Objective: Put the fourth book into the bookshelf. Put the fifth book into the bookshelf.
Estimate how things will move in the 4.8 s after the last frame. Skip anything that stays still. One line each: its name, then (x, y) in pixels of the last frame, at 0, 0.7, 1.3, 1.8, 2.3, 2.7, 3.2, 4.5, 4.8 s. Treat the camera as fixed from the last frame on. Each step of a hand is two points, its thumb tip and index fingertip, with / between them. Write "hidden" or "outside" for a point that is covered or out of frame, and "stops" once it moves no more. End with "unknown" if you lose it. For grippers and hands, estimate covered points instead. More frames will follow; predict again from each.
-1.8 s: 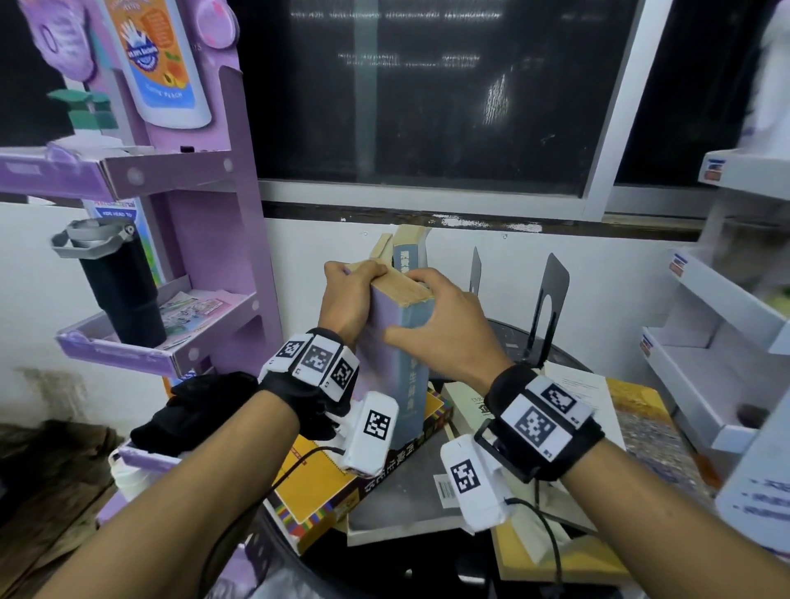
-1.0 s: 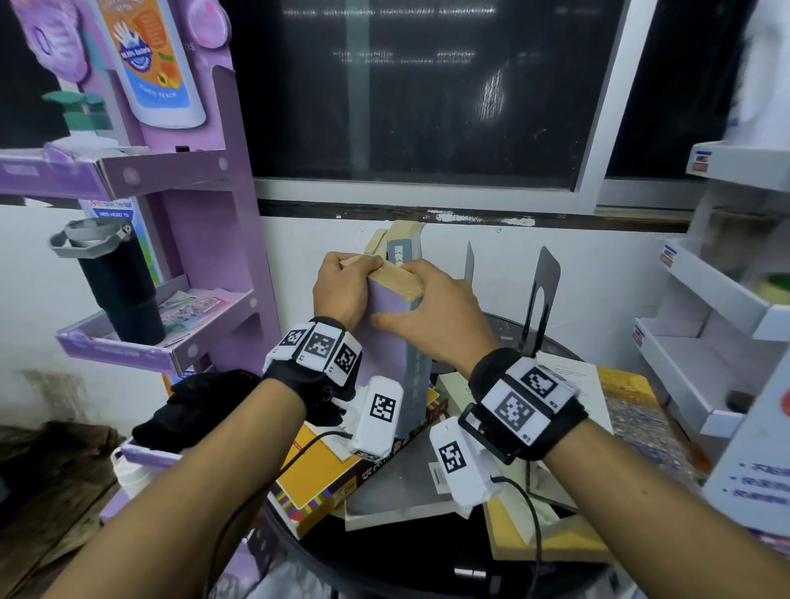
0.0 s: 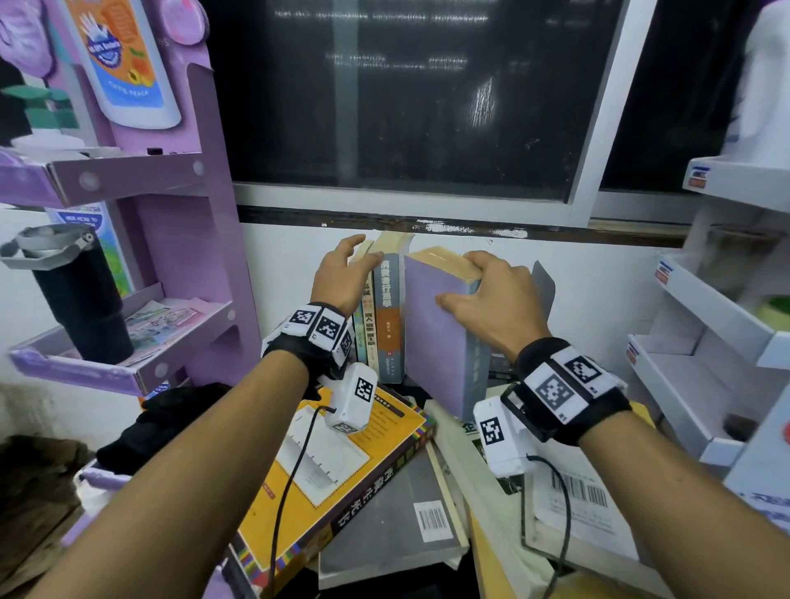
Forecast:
thick light blue dictionary: (442, 333) (419, 323) (417, 329) (415, 323) (412, 321) (413, 322) (414, 319) (434, 325) (434, 325)
white and yellow book with painting cover: (595, 500) (595, 500) (595, 500) (595, 500) (595, 500) (595, 500) (595, 500) (595, 500) outside
left hand: (379, 250)/(365, 234) (397, 269)/(384, 251) (397, 268)/(382, 251) (398, 269)/(383, 252) (398, 269)/(383, 251) (398, 268)/(383, 251) (397, 267)/(384, 249) (549, 385)/(513, 358) (572, 425)/(569, 425)
right hand: (442, 295)/(455, 280) (420, 289)/(434, 278) (400, 305)/(423, 290) (396, 326)/(425, 282) (392, 322)/(421, 279) (394, 325)/(422, 279) (395, 324)/(423, 271) (599, 400)/(623, 383) (616, 439)/(653, 454)

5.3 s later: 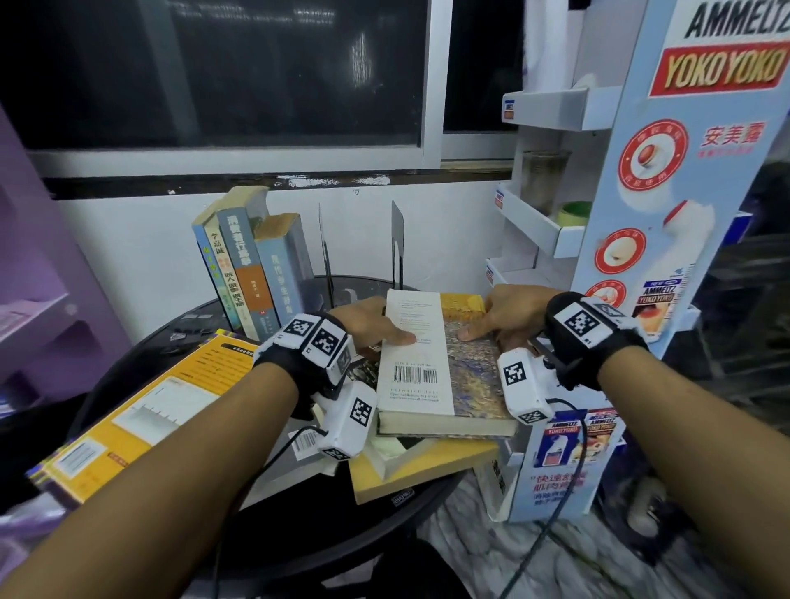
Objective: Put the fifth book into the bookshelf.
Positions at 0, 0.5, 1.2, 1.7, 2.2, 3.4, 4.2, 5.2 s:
white and yellow book with painting cover: (444, 363) (417, 317) (348, 290) (343, 292) (338, 256) (318, 219) (308, 240) (309, 254)
left hand: (414, 343)/(410, 328) (385, 309)/(360, 261) (317, 275)/(300, 212) (306, 264)/(290, 207) (277, 230)/(249, 192) (280, 232)/(244, 199) (280, 234)/(247, 202) (273, 220)/(242, 196)
right hand: (445, 344)/(477, 343) (427, 301)/(447, 277) (357, 265)/(390, 211) (346, 243)/(354, 207) (339, 203)/(358, 170) (311, 170)/(331, 151) (293, 202)/(318, 183) (298, 273)/(317, 212)

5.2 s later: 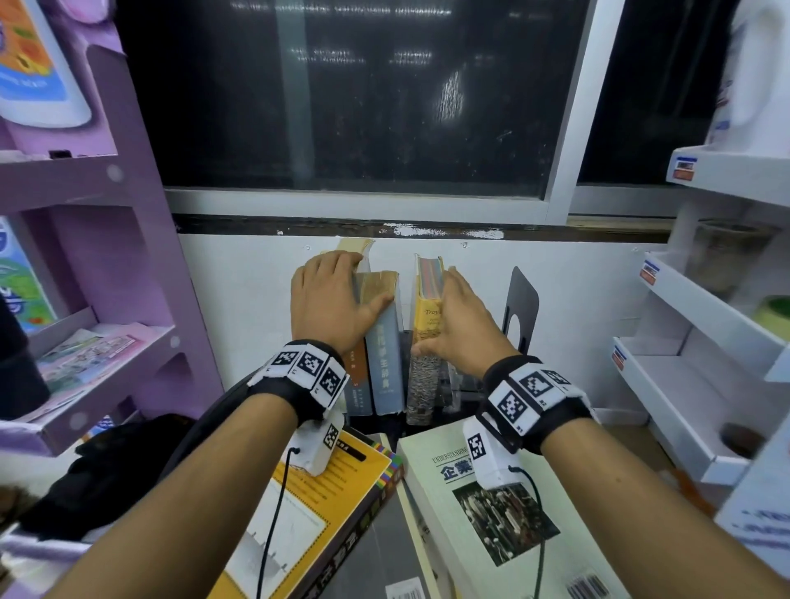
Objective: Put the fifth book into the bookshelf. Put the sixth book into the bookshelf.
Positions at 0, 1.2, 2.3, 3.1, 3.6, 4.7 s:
white and yellow book with painting cover: (426, 337) (405, 341) (410, 343) (377, 493) stops
orange book with black spine: (315, 519) (315, 519) (315, 519) (315, 519) (315, 519) (256, 519)
left hand: (388, 290)/(357, 258) (389, 294)/(361, 258) (385, 294)/(362, 259) (339, 342)/(325, 293) (307, 444)/(291, 410) (283, 448)/(277, 423)
right hand: (407, 352)/(436, 281) (402, 334)/(410, 264) (397, 332)/(400, 270) (389, 367)/(405, 305) (329, 460)/(364, 401) (316, 490)/(337, 404)

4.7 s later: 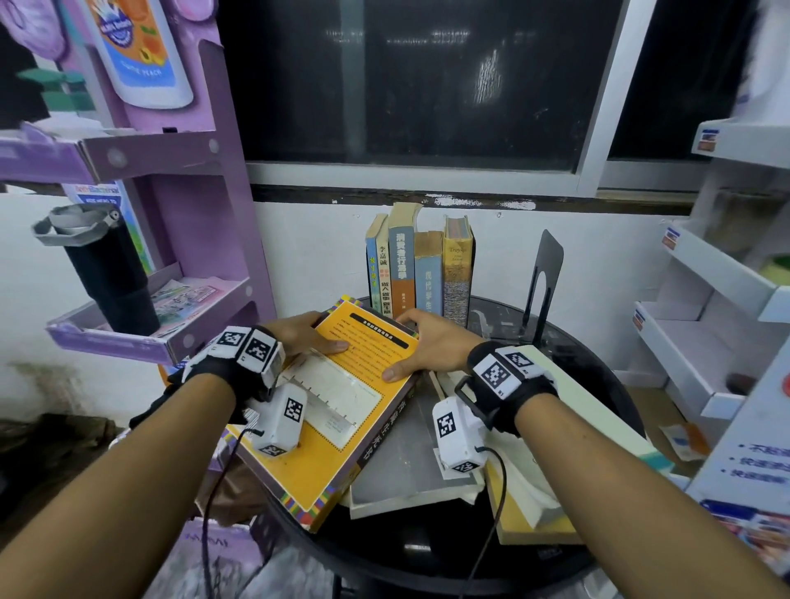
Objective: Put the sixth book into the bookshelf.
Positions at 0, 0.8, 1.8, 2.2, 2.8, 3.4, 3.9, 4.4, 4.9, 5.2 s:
orange book with black spine: (333, 405) (335, 351) (348, 329) (375, 325) (482, 302) (526, 286) (517, 274) (501, 265) (484, 274) (482, 277)
left hand: (356, 351)/(349, 337) (336, 303)/(320, 267) (341, 270)/(327, 238) (351, 260)/(347, 226) (438, 228)/(429, 207) (487, 241)/(467, 217) (482, 250)/(472, 225) (475, 251)/(469, 220) (466, 261)/(461, 226) (468, 264)/(463, 231)
right hand: (382, 379)/(394, 327) (384, 331)/(380, 262) (377, 299)/(381, 225) (394, 271)/(401, 206) (497, 235)/(511, 178) (535, 224)/(555, 175) (522, 219)/(535, 187) (508, 219)/(512, 209) (486, 239)/(490, 217) (477, 237)/(484, 217)

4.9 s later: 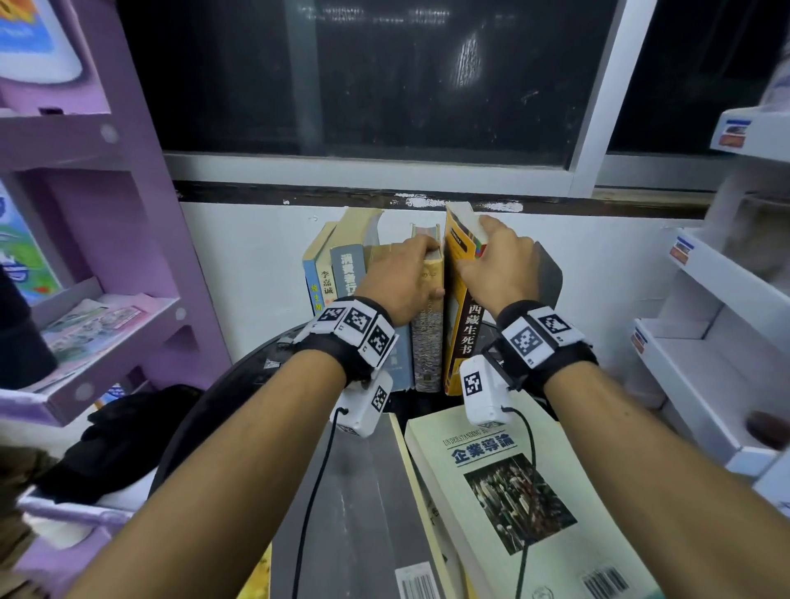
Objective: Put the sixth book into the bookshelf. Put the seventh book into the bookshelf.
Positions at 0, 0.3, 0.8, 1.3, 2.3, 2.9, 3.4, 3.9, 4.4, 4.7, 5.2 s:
pale green book with city photo: (521, 506) (521, 506) (521, 506) (521, 506) (521, 506) (521, 506) (515, 489) (516, 490) (519, 448) (517, 409) (512, 379)
left hand: (442, 287)/(434, 242) (443, 291)/(437, 249) (443, 291)/(438, 247) (442, 289)/(436, 247) (446, 296)/(438, 249) (465, 367)/(451, 309) (474, 440)/(443, 394) (474, 427)/(447, 405) (485, 384)/(465, 347) (509, 340)/(480, 294) (509, 318)/(471, 268)
right hand: (466, 259)/(471, 230) (454, 258)/(464, 230) (448, 302)/(458, 228) (447, 298)/(456, 219) (460, 303)/(476, 224) (511, 399)/(523, 352) (523, 453)/(546, 433) (545, 482)/(555, 458) (531, 420)/(555, 376) (527, 362)/(586, 310) (540, 329)/(630, 273)

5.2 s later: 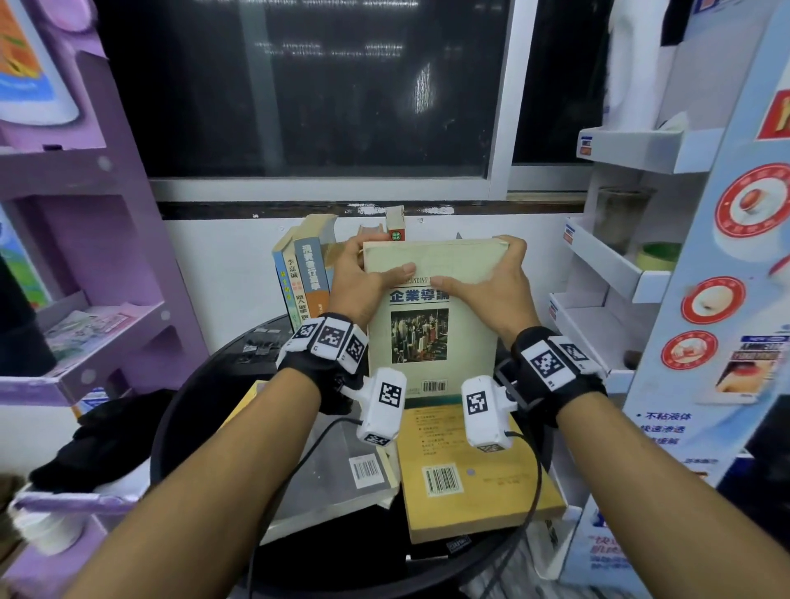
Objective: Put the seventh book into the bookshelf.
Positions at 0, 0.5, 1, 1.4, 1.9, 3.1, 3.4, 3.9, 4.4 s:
pale green book with city photo: (432, 326) (438, 326) (437, 334) (459, 313) (449, 290) (416, 286) (417, 284) (412, 286) (411, 286)
left hand: (413, 272)/(387, 241) (405, 255)/(386, 240) (399, 239)/(393, 223) (391, 218)/(388, 204) (408, 229)/(397, 206) (400, 244)/(397, 220) (399, 243)/(398, 219) (395, 241)/(395, 219) (393, 239)/(393, 218)
right hand: (435, 278)/(494, 238) (462, 270)/(480, 248) (449, 262)/(448, 232) (459, 237)/(466, 208) (458, 223)/(465, 204) (406, 242)/(415, 223) (408, 282)/(414, 224) (399, 280)/(408, 225) (400, 276)/(408, 219)

